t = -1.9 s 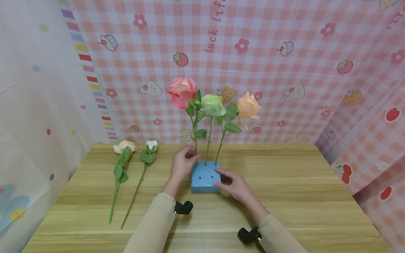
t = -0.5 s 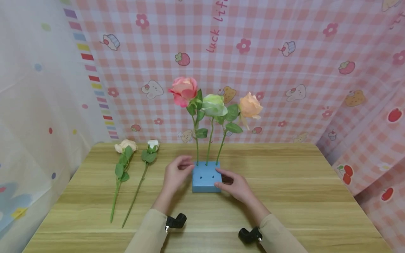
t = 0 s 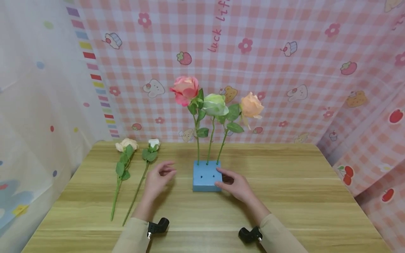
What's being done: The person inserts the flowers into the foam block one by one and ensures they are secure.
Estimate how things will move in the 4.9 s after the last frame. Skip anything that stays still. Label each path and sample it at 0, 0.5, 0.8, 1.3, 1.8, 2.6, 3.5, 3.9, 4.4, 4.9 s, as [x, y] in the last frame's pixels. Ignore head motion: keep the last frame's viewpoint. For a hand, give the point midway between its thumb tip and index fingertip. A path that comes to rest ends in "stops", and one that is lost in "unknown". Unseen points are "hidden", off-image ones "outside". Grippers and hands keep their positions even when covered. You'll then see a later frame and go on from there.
cream rose with leafy stem: [124, 164] [124, 164] [124, 164] [124, 164] [124, 164] [124, 165] [128, 151] [134, 144] [146, 141] [159, 138]
left hand: [175, 165] [150, 168] [136, 167] [120, 172] [119, 183] [120, 189] [128, 177] [136, 173] [150, 171] [162, 169]

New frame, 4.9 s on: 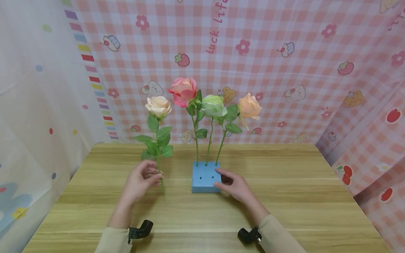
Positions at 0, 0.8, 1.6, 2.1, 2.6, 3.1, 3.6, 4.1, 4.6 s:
cream rose with leafy stem: [157, 139] [177, 137] [210, 137] [218, 141] [220, 141] [221, 145] stops
left hand: [161, 170] [182, 163] [208, 161] [212, 161] [213, 161] [213, 164] [213, 166] stops

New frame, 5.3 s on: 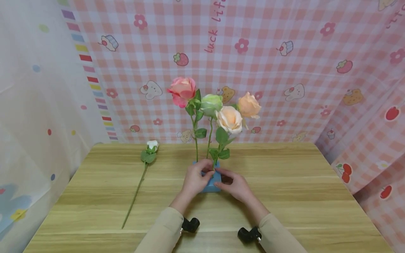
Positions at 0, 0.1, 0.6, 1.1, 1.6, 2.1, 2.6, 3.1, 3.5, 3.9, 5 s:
left hand: [212, 168] [212, 168] [212, 169] [213, 170] [212, 170] [203, 172] [182, 171] [155, 172] [139, 176] [139, 184] [140, 190]

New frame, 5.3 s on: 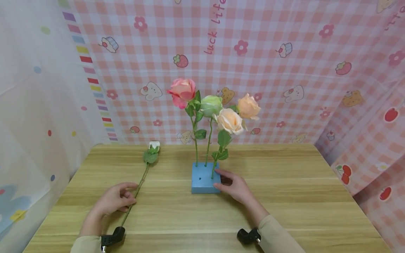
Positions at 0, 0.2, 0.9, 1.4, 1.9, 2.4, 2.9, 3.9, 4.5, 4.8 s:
white rose with long stem: [147, 166] [148, 164] [154, 149] [157, 140] [170, 136] [185, 134] [196, 135] [202, 141] stops
left hand: [140, 190] [140, 189] [152, 177] [162, 170] [176, 165] [190, 161] [198, 160] [201, 165] stops

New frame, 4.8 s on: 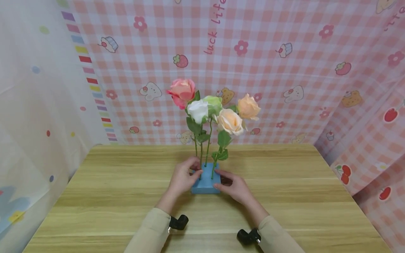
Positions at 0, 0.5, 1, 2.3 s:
left hand: [201, 166] [200, 166] [199, 168] [179, 179]
right hand: [213, 175] [213, 175] [213, 175] [226, 175]

